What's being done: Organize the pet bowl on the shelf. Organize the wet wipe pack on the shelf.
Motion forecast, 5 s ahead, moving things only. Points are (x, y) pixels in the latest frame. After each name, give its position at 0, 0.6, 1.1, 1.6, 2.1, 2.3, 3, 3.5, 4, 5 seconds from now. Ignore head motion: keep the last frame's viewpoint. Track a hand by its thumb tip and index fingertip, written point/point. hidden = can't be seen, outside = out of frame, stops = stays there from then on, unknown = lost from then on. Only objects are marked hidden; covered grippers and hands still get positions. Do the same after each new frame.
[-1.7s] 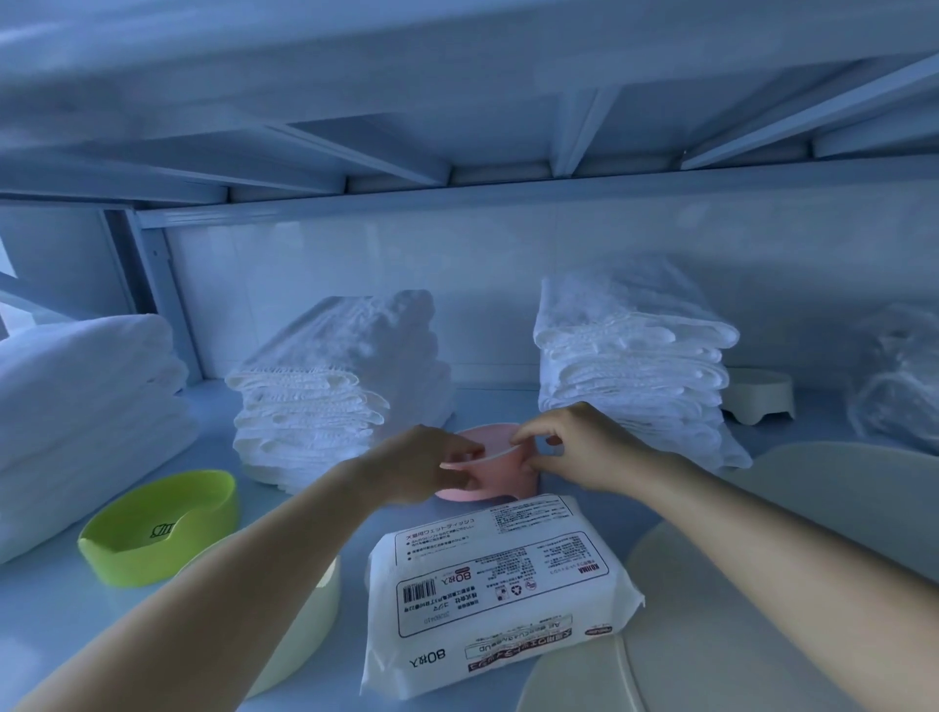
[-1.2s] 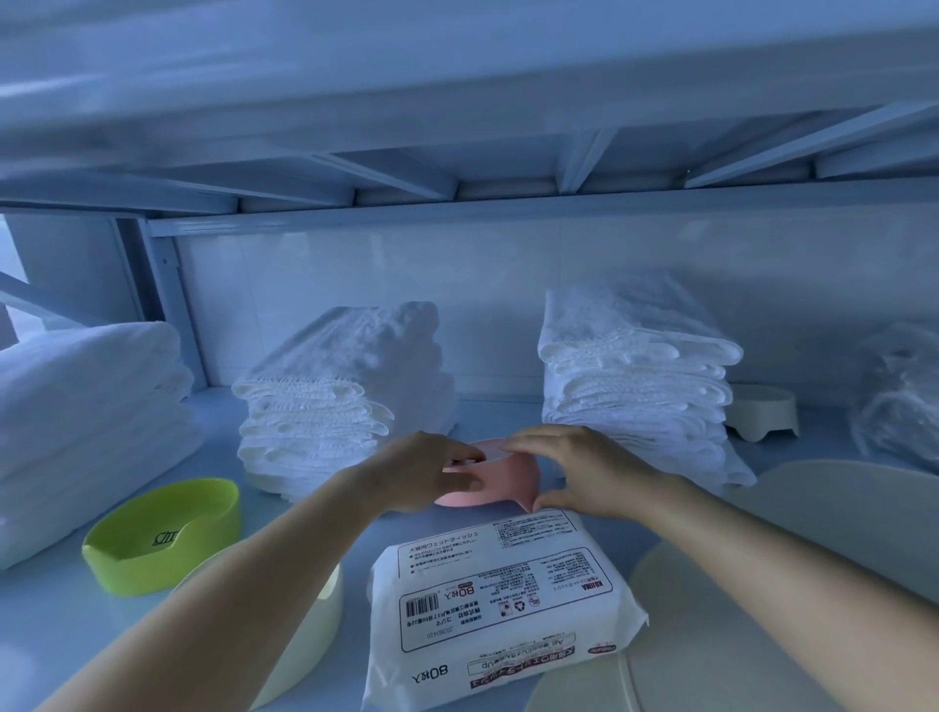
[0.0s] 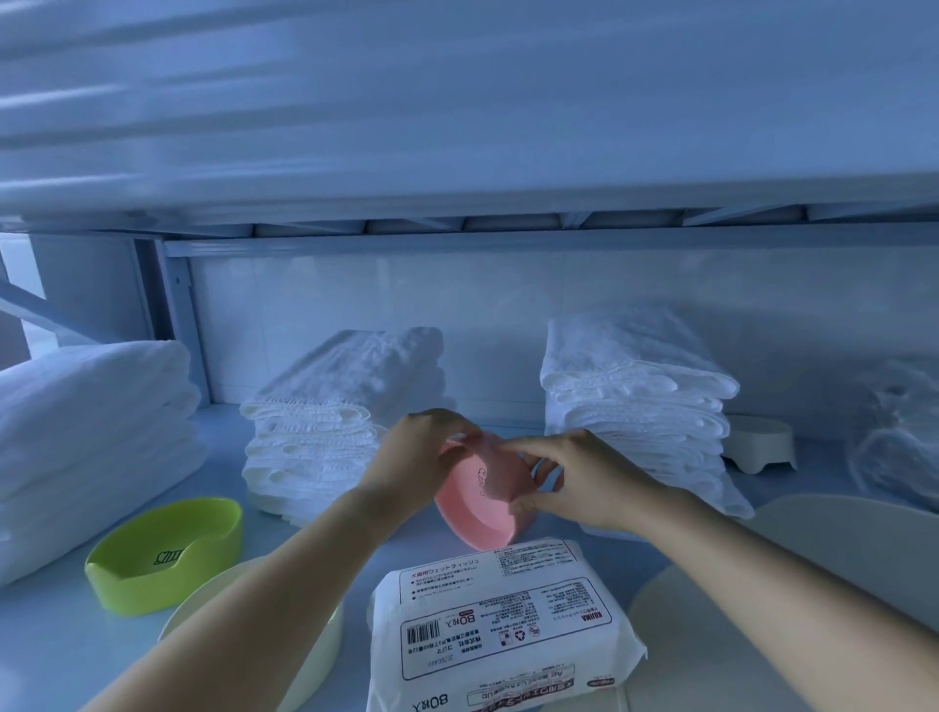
pink pet bowl: (486, 493) (492, 490) (478, 504) (492, 518) (488, 512) (490, 512) (482, 501) stops
white Kojima wet wipe pack: (500, 627) (500, 627) (500, 627) (500, 627) (500, 627) (500, 627) (500, 627) (517, 639) (510, 644) (497, 652)
left hand: (469, 445)/(485, 427) (480, 498)/(486, 488) (449, 485)/(474, 481) (479, 504)/(496, 490) (444, 512)/(468, 485) (461, 525)/(464, 509) (475, 535)/(475, 504) (484, 572)/(501, 555) (485, 646)/(480, 588) (446, 652)/(464, 582)
right hand: (506, 508)/(487, 441) (499, 508)/(487, 437) (503, 514)/(468, 458) (523, 534)/(505, 504) (538, 528)/(522, 528) (533, 519)/(516, 513) (536, 540)/(517, 530) (532, 567)/(518, 554) (534, 669)/(513, 581) (535, 685)/(517, 562)

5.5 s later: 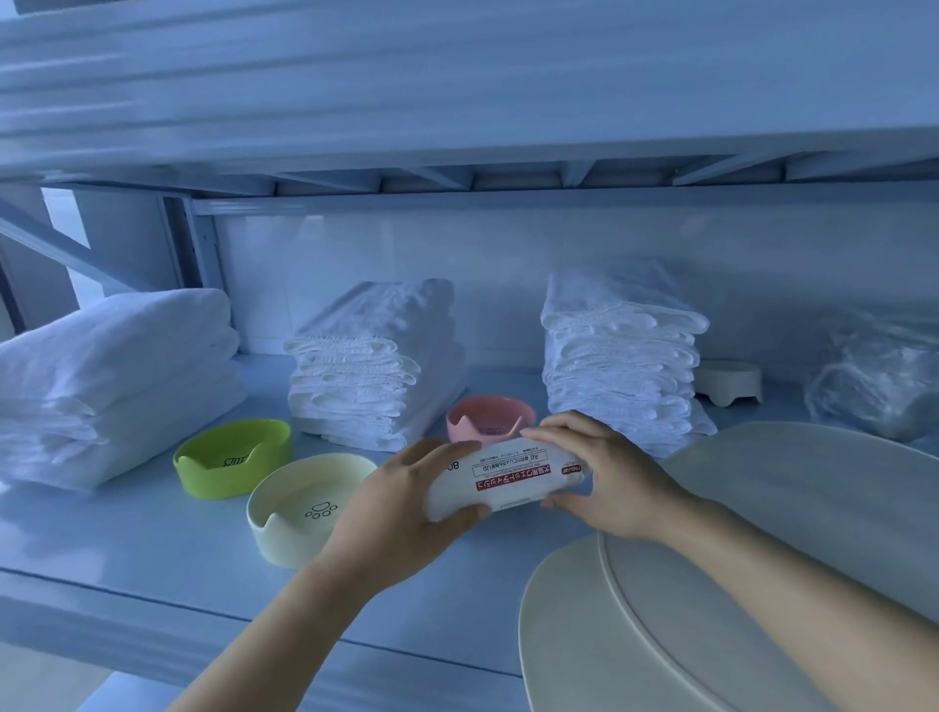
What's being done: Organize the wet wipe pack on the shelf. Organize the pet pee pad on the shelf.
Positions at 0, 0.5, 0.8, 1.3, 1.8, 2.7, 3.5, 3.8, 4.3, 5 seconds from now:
white Kojima wet wipe pack: (506, 477) (505, 478) (504, 495) (506, 488) (505, 486) (505, 512) (479, 540) (477, 545) (478, 525) (478, 503)
left hand: (487, 509)/(484, 441) (479, 492)/(477, 418) (471, 482)/(473, 441) (482, 504)/(472, 430) (471, 563)/(467, 425) (479, 561)/(469, 441) (463, 593)/(470, 518) (448, 616)/(466, 528) (465, 590)/(466, 507) (460, 588)/(484, 532)
right hand: (538, 503)/(517, 429) (544, 473)/(526, 418) (538, 465)/(526, 430) (525, 508)/(515, 423) (543, 525)/(512, 419) (550, 544)/(508, 445) (510, 507)/(502, 499) (480, 545)/(478, 503) (466, 592)/(460, 514) (505, 595)/(503, 545)

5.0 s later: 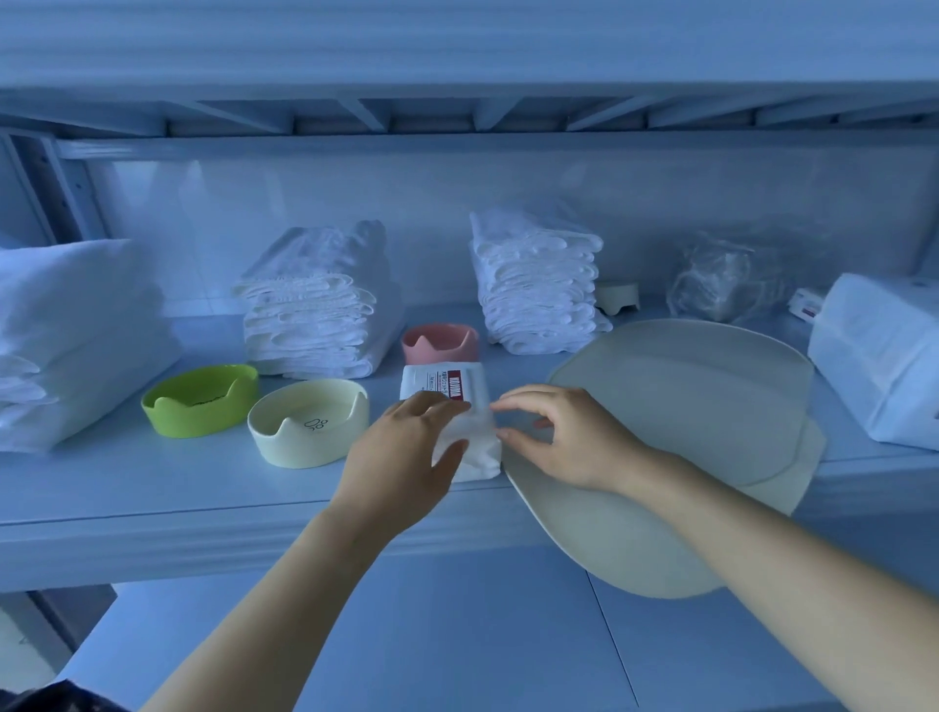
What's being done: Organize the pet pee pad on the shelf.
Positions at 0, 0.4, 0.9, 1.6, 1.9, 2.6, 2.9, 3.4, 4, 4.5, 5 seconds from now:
blue Honeycare pee pad pack: (885, 357) (885, 357) (885, 357) outside outside outside outside outside outside outside outside
left hand: (464, 432)/(472, 394) (636, 418)/(641, 387) outside outside outside outside outside outside outside outside outside
right hand: (496, 430)/(486, 403) (651, 418)/(634, 400) outside outside outside outside outside outside outside outside outside

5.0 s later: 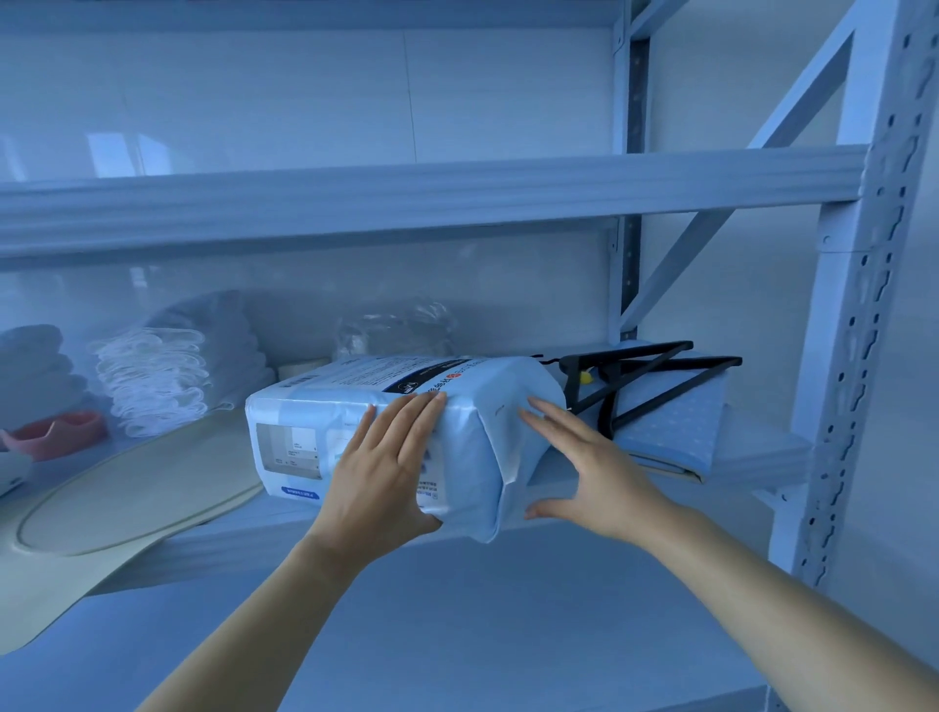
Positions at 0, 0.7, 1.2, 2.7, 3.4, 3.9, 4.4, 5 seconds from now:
blue Honeycare pee pad pack: (406, 436) (373, 389) (347, 363) (364, 375) (378, 377) (406, 363) (424, 352) (424, 352)
left hand: (443, 523)/(439, 397) (356, 465)/(310, 319) (283, 437)/(252, 350) (257, 367)/(180, 285) (308, 453)/(292, 376) (343, 431)/(339, 368) (322, 432)/(329, 388) (194, 496)/(200, 466)
right hand: (521, 516)/(514, 405) (428, 433)/(415, 345) (332, 399)/(324, 333) (344, 330)/(339, 280) (373, 420)/(360, 364) (412, 421)/(397, 363) (381, 415)/(371, 377) (241, 464)/(227, 429)

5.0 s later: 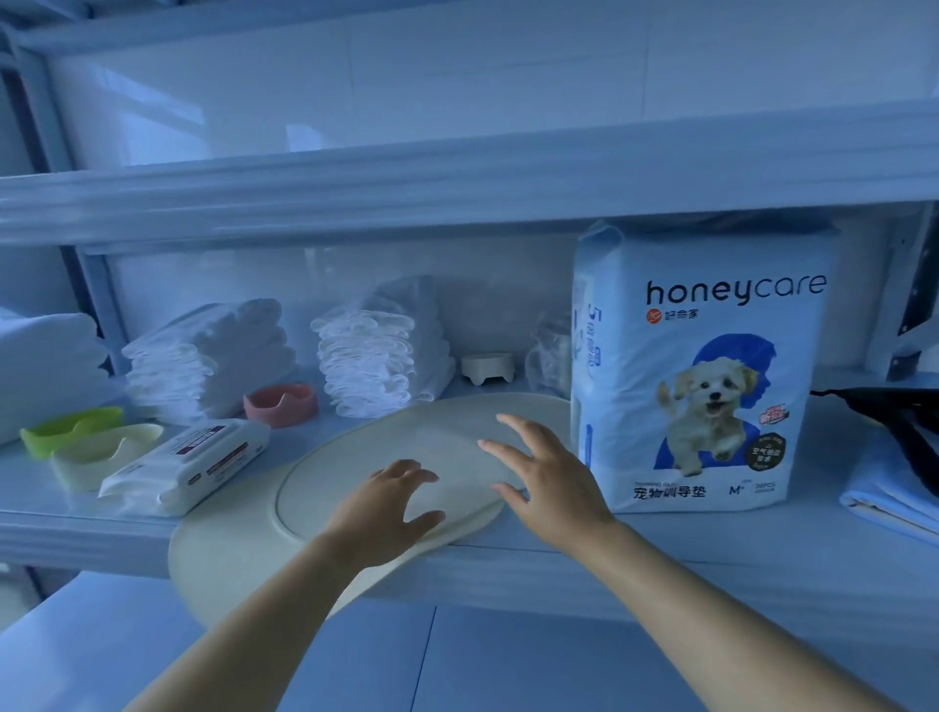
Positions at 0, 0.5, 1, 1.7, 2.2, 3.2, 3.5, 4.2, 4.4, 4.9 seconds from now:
blue Honeycare pee pad pack: (701, 367) (701, 367) (701, 367) (701, 367) (701, 367) (701, 367) (701, 367) (680, 349) (680, 348) (710, 340)
beige oval silicone mat: (425, 470) (425, 470) (425, 470) (423, 483) (411, 497) (402, 493) (404, 482) (394, 466) (410, 467) (418, 460)
left hand: (442, 508)/(440, 471) (361, 528)/(366, 509) (317, 486)/(320, 472) (341, 442)/(336, 423) (326, 443)/(328, 441) (346, 448)/(350, 434) (357, 441)/(368, 415) (539, 460)/(574, 439) (547, 452)/(587, 433) (575, 459)/(596, 437)
right hand: (497, 482)/(483, 439) (411, 505)/(407, 466) (374, 479)/(371, 446) (389, 431)/(380, 413) (369, 436)/(362, 424) (435, 463)/(446, 438) (452, 459)/(461, 434) (595, 485)/(577, 472) (605, 480)/(590, 471) (653, 485)/(630, 471)

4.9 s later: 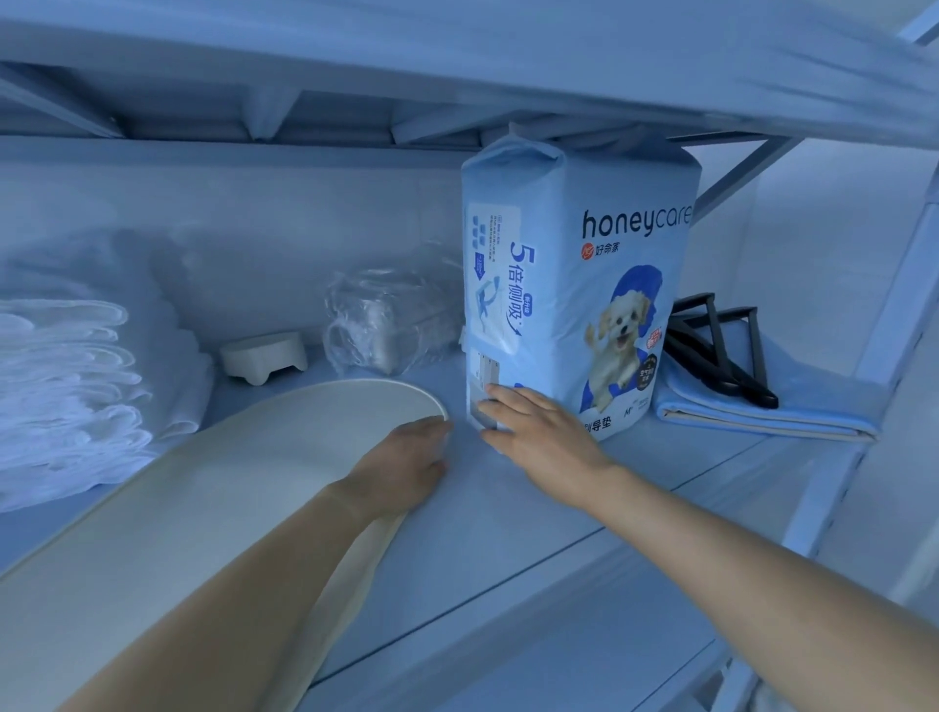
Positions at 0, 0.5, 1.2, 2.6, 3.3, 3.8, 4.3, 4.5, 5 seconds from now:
blue Honeycare pee pad pack: (578, 286) (378, 370) stops
beige oval silicone mat: (205, 543) (223, 589) (232, 556) (240, 583) (258, 588) (272, 548) (269, 544) (260, 547) (246, 574)
left hand: (442, 454)/(455, 418) (250, 501)/(242, 474) (306, 625)/(292, 581) (31, 581)/(52, 572) (78, 554)/(41, 544) (127, 487)/(115, 474) (165, 484)/(176, 441) (199, 514)/(212, 470) (186, 545)/(207, 488)
right hand: (527, 454)/(503, 447) (413, 463)/(373, 464) (363, 543)/(356, 541) (211, 521)/(204, 505) (199, 490)/(203, 464) (239, 435)/(267, 422) (272, 452)/(270, 424) (282, 472)/(286, 438) (274, 491)/(290, 447)

